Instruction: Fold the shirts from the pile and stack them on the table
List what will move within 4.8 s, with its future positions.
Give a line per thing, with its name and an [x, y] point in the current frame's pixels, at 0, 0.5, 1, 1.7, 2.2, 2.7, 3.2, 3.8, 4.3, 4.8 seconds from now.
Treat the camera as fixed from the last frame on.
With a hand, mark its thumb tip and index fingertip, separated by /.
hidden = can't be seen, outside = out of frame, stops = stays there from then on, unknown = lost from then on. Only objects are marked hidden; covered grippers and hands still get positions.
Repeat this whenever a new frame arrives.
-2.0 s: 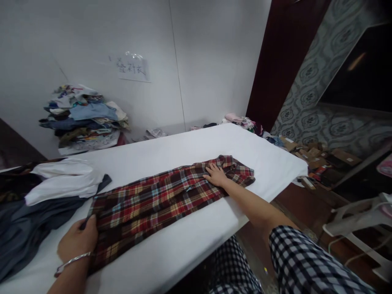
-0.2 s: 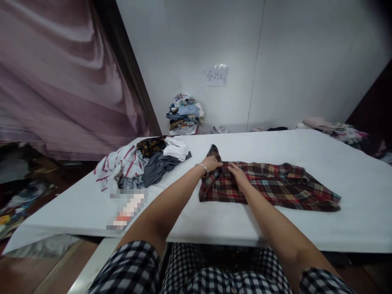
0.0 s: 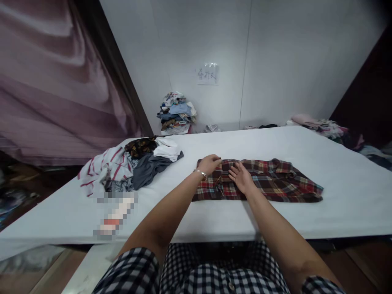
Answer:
red and brown plaid shirt: [257, 181] [257, 181] [251, 181] [234, 179] [220, 185] [228, 185] [234, 184] [244, 181] [244, 181] [228, 185]
left hand: [218, 161]/[217, 162] [222, 188]/[221, 175] [237, 217]/[241, 220] [195, 168]/[193, 168] [183, 180]/[180, 183] [182, 182]/[181, 183] [189, 171]/[192, 174] [206, 176]/[204, 174] [221, 171]/[218, 174] [205, 178]/[201, 179]
right hand: [239, 163]/[234, 161] [211, 177]/[212, 164] [208, 177]/[211, 165] [202, 181]/[204, 171] [264, 163]/[270, 158] [248, 166]/[250, 157] [198, 173]/[197, 171] [233, 175]/[230, 169] [239, 180]/[239, 172] [225, 182]/[227, 174]

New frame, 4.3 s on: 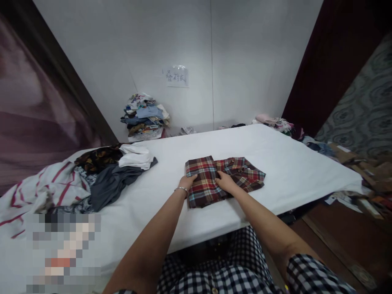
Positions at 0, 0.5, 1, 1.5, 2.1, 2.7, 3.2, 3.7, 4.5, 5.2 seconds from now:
red and brown plaid shirt: [220, 179] [206, 185] [210, 185] [210, 184] [212, 184] [212, 185] [212, 186] [210, 182] [201, 198] [206, 198]
left hand: [198, 173]/[196, 176] [182, 183]/[178, 184] [184, 180]/[182, 184] [185, 178]/[183, 185] [190, 179]/[187, 184] [185, 176]/[179, 176] [206, 166]/[202, 159] [210, 160]/[209, 162] [180, 221]/[185, 215] [185, 191]/[186, 192]
right hand: [216, 178]/[216, 171] [203, 183]/[205, 175] [207, 184]/[207, 175] [212, 179]/[211, 173] [216, 179]/[217, 173] [221, 183]/[220, 176] [234, 198]/[233, 199] [219, 185]/[219, 188] [232, 217]/[224, 210] [223, 190]/[223, 180]

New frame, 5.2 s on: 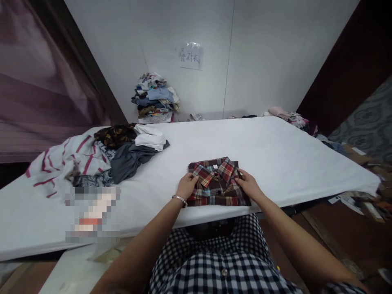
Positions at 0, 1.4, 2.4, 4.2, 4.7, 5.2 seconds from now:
red and brown plaid shirt: [217, 183] [216, 184] [206, 163] [300, 146] [300, 150] [300, 150]
left hand: [198, 174]/[199, 176] [197, 177]/[189, 173] [199, 159]/[194, 155] [203, 174]/[202, 170] [199, 172]/[199, 169] [127, 161]/[129, 157]
right hand: [235, 176]/[235, 167] [248, 186]/[247, 178] [221, 161]/[216, 159] [301, 151]/[302, 153] [246, 175]/[241, 173] [221, 177]/[220, 171]

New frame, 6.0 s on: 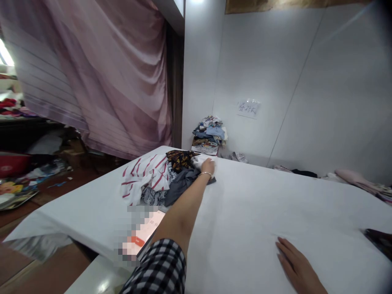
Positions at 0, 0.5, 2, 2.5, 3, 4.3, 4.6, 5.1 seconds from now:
white shirt: [203, 162] [258, 217] [300, 252] [270, 234] [248, 221] [239, 229] [240, 230] [268, 226]
left hand: [218, 165]/[215, 163] [269, 263]/[264, 264] [264, 224]/[265, 226] unknown
right hand: [279, 258]/[275, 244] [289, 251]/[283, 236] unknown

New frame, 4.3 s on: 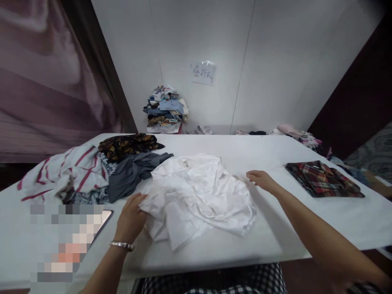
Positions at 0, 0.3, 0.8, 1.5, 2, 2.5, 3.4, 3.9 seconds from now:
white shirt: [199, 197] [200, 197] [224, 186] [218, 185] [216, 191] [228, 188] [225, 194] [217, 148]
left hand: [142, 206]/[147, 198] [157, 203]/[145, 194] [169, 183]/[167, 176] [219, 204]/[227, 193] [197, 218]/[202, 216] [213, 203]/[215, 192] [175, 185]/[178, 183] unknown
right hand: [247, 176]/[245, 179] [229, 177]/[229, 178] [276, 167]/[277, 168] [263, 217]/[253, 217] [271, 203]/[271, 193] [299, 199]/[297, 199] [302, 197]/[301, 192] [309, 115]/[313, 109]

